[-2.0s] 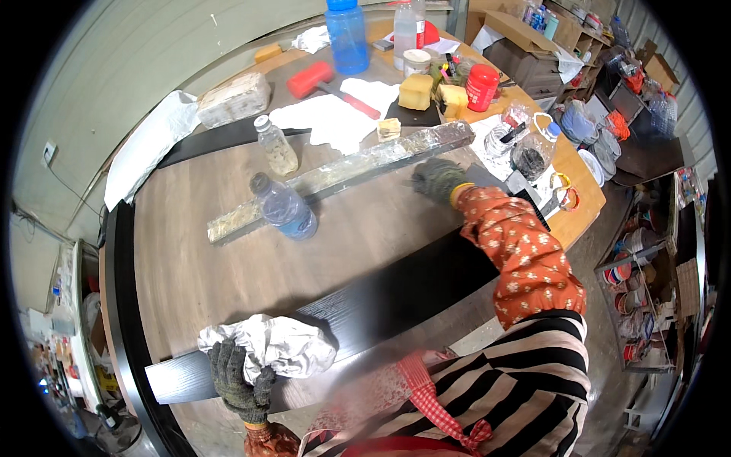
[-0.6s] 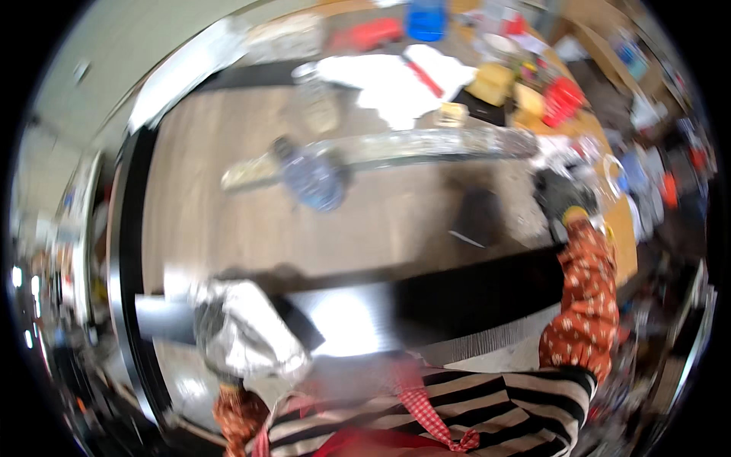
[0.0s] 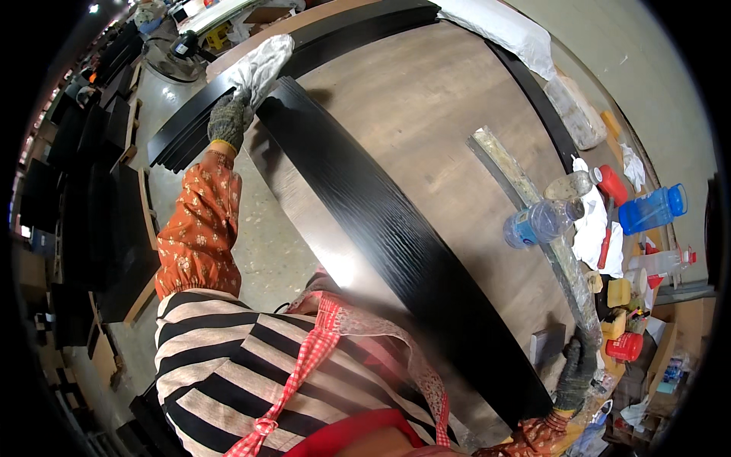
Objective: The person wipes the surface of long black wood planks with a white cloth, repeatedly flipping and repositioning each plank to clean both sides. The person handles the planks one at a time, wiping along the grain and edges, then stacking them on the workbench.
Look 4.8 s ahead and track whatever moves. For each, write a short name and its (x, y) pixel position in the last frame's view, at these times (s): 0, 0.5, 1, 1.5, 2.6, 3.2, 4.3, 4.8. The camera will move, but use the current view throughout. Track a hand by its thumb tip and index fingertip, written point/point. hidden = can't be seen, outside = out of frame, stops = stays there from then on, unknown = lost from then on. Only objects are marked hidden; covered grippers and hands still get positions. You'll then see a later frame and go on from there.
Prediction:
long black wood plank: (394, 240) (365, 200) (364, 189) (343, 173) (316, 153) (328, 173) (335, 195) (338, 239)
white wiping cloth: (260, 69) (307, 83) (311, 86) (309, 86) (286, 58) (365, 108) (366, 79) (366, 79)
thin metal scraper blade: (479, 304) (396, 206) (391, 197) (369, 160) hidden hidden hidden hidden
left hand: (251, 102)/(240, 94) (284, 88)/(273, 74) (287, 94)/(274, 80) (284, 94)/(273, 80) (266, 95)/(270, 71) (305, 126)/(311, 103) (331, 191)/(360, 161) (310, 216)/(345, 188)
right hand: (575, 345)/(577, 332) (389, 213)/(394, 197) (377, 209)/(385, 189) (360, 171)/(367, 156) (312, 109)/(317, 101) (388, 123)/(396, 111) (417, 188)/(437, 170) (451, 342)/(471, 336)

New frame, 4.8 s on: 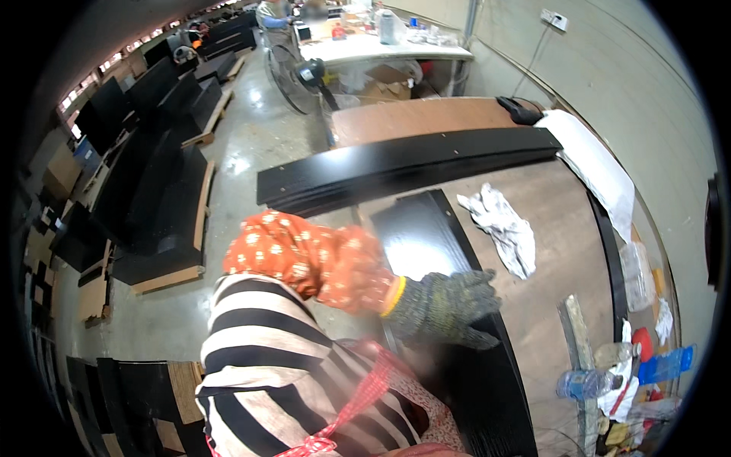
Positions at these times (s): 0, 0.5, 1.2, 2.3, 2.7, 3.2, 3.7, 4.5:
long black wood plank: (468, 377) (475, 361) (394, 147) (436, 147) (429, 166) (424, 185) (420, 158) (415, 146)
left hand: (442, 346)/(491, 341) (335, 336)/(383, 314) (292, 186)/(309, 179) (354, 151)/(366, 155) (313, 145)/(314, 148) (294, 149)/(285, 155) (300, 141)/(291, 149) (320, 139)/(300, 138)
right hand: outside/(519, 455) (561, 394)/(583, 382) (390, 116)/(417, 141) (467, 155)/(493, 154) (438, 167)/(449, 162) (559, 196)/(567, 202) (480, 165)/(490, 159) (540, 182)/(538, 181)

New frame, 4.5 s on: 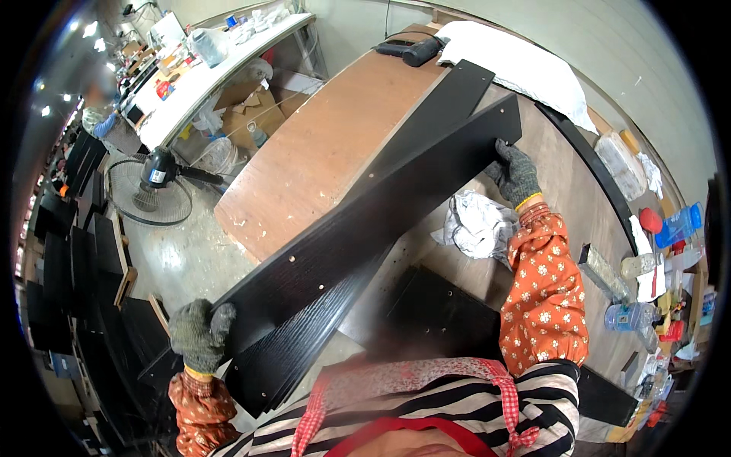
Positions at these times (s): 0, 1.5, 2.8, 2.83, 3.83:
long black wood plank: (348, 238) (506, 317) (525, 290) (516, 293) (465, 361)
black and white sanding block: hidden hidden (646, 382) (646, 378) (628, 334)
left hand: (233, 306)/(212, 314) (466, 408)/(444, 372) (460, 412)/(445, 360) (453, 408)/(445, 359) (395, 439)/(407, 408)
right hand: (500, 144)/(494, 141) (622, 356)/(623, 344) (632, 396)/(639, 391) (630, 396)/(638, 388) (627, 347)/(630, 320)

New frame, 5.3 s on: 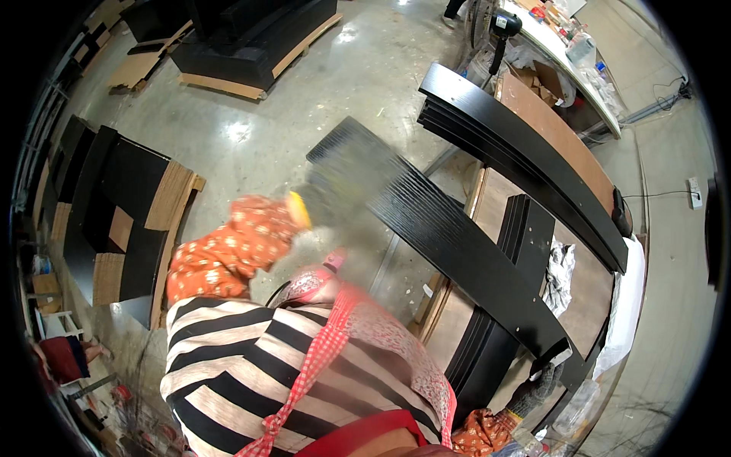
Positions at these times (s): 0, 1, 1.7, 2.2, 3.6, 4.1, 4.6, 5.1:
long black wood plank: (451, 240) (438, 239) (501, 187) (540, 170) (544, 115) (533, 135) (527, 147) (523, 158)
black and white sanding block: (553, 355) (561, 351) (593, 268) (605, 233) (569, 187) (545, 199) (525, 203) (552, 303)
left hand: (365, 189)/(400, 166) (334, 162)/(359, 140) (335, 110)/(344, 85) (361, 79)/(372, 62) (430, 1)/outside (428, 36)/(436, 29) (418, 49)/(421, 38) (426, 67)/(423, 58)
right hand: (543, 370)/(552, 360) (554, 368)/(562, 355) (589, 282)/(595, 275) (599, 238)/(608, 236) (572, 192)/(564, 183) (550, 217)/(547, 190) (529, 213)/(528, 195) (552, 306)/(563, 307)

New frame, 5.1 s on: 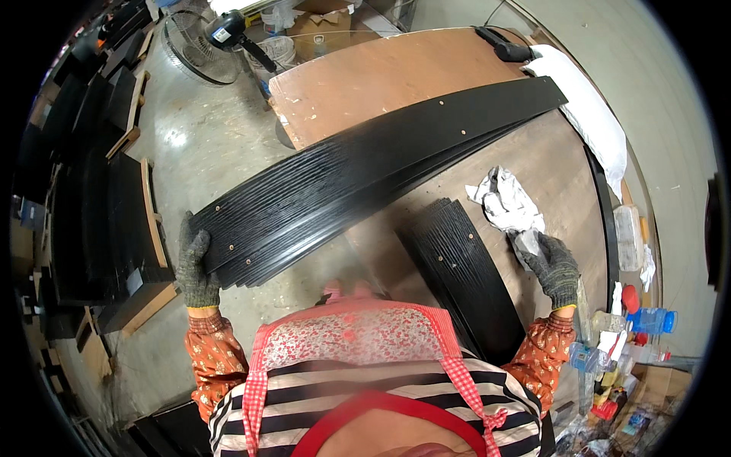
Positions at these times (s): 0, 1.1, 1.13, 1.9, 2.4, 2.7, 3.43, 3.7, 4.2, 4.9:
long black wood plank: (365, 158) (351, 160) (350, 161) (338, 163) (340, 163) (382, 149) (393, 151) (378, 154) (363, 165) (368, 170)
black and white sanding block: (525, 246) hidden hidden hidden hidden hidden (527, 252) (538, 243) (400, 188) (441, 173)
left hand: (202, 235)/(195, 211) (203, 232)/(196, 210) (202, 232)/(196, 210) (201, 230)/(196, 211) (202, 231)/(196, 210) (207, 231)/(197, 210) (286, 248)/(290, 180) (286, 251)/(292, 184) (295, 254)/(300, 183) (295, 256)/(302, 187)
right hand: (527, 252)/(539, 234) (422, 163)/(437, 161) (425, 161)/(440, 160) (400, 178)/(417, 174) (377, 178)/(386, 174) (333, 249)/(324, 240) (519, 272)/(541, 242) (523, 256)/(551, 229) (405, 207)/(399, 173) (447, 196)/(443, 160)

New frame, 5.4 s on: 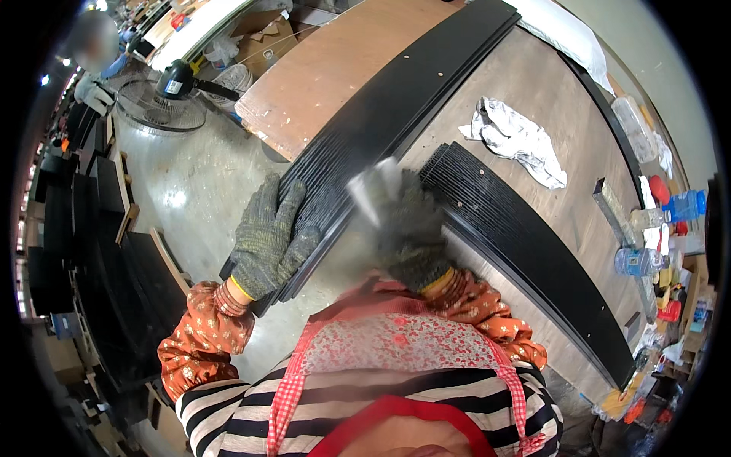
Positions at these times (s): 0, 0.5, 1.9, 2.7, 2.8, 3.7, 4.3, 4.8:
long black wood plank: (365, 131) (363, 136) (342, 156) (377, 113) (378, 113) (360, 138) (371, 133) (368, 144)
white wiping cloth: (516, 138) (516, 138) (516, 138) (516, 138) (516, 138) (415, 100) (459, 102) (505, 141)
black and white sanding block: (375, 189) (372, 181) (375, 224) (623, 241) (623, 244) (620, 274) hidden hidden
left hand: (311, 235)/(295, 185) (314, 260)/(299, 192) (293, 285)/(278, 222) (309, 253)/(299, 178) (310, 250)/(300, 177) (316, 250)/(287, 184) (321, 247)/(298, 181) (325, 249)/(305, 185)
right hand: (365, 217)/(380, 170) (349, 209)/(371, 166) (380, 245)/(362, 222) (601, 247)/(624, 228) (607, 261)/(629, 247) (402, 129)/(409, 99) (464, 119)/(472, 114) (432, 156)/(437, 152)

